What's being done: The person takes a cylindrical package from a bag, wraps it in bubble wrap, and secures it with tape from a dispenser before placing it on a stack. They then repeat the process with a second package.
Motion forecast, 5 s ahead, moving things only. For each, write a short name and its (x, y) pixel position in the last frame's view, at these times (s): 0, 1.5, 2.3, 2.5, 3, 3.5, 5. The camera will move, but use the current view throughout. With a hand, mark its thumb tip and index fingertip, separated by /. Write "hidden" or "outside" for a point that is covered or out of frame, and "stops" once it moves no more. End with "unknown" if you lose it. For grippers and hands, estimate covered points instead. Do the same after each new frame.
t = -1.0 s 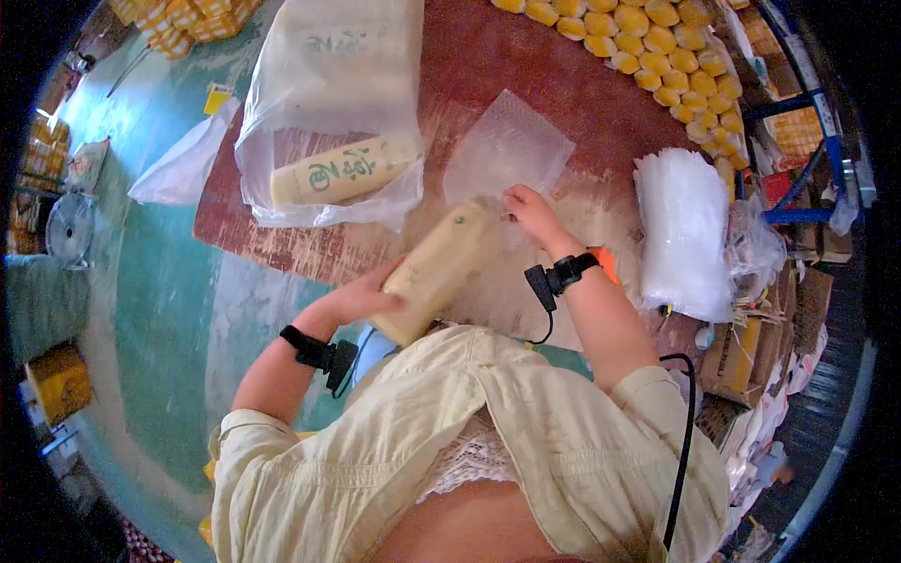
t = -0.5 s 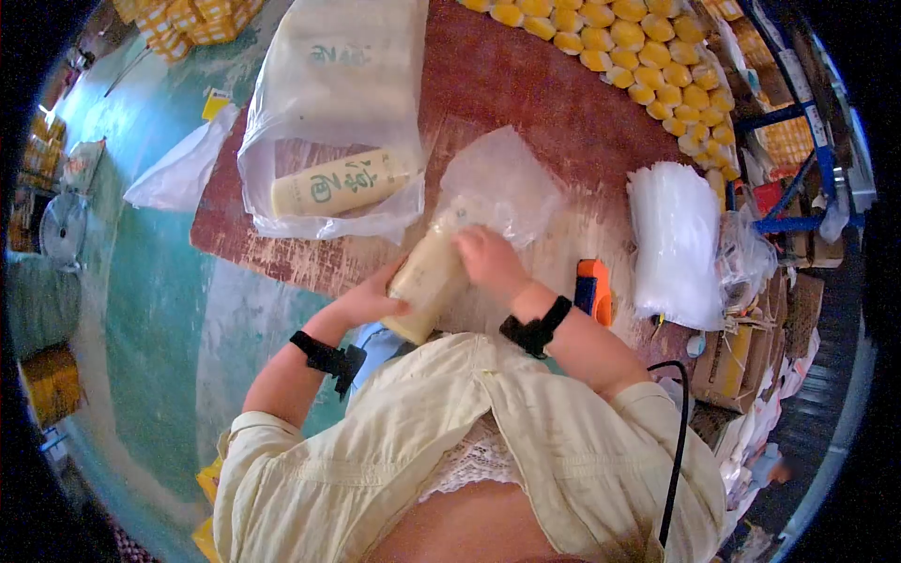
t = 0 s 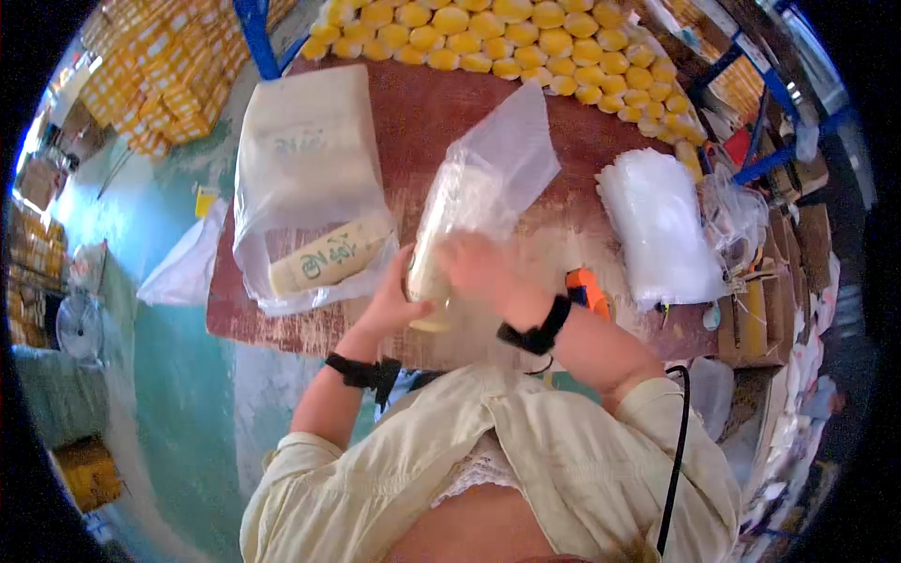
cream cylindrical package: (449, 246) (493, 310) (488, 320) (482, 320) (460, 263) (461, 262) (497, 282)
clear bubble wrap sleeve: (486, 180) (493, 259) (482, 296) (480, 293) (475, 270) (471, 272) (484, 284)
left hand: (430, 307)/(412, 248) (461, 295)/(455, 309) (443, 312)/(446, 318) (472, 343)/(461, 347) (453, 375)/(447, 375) (461, 224)/(486, 208) (474, 299)/(496, 266)
right hand: (449, 266)/(441, 247) (510, 284)/(486, 304) (520, 283)/(506, 291) (492, 300)/(474, 314) (506, 280)/(503, 283) (500, 294)/(507, 286) (516, 284)/(513, 277)

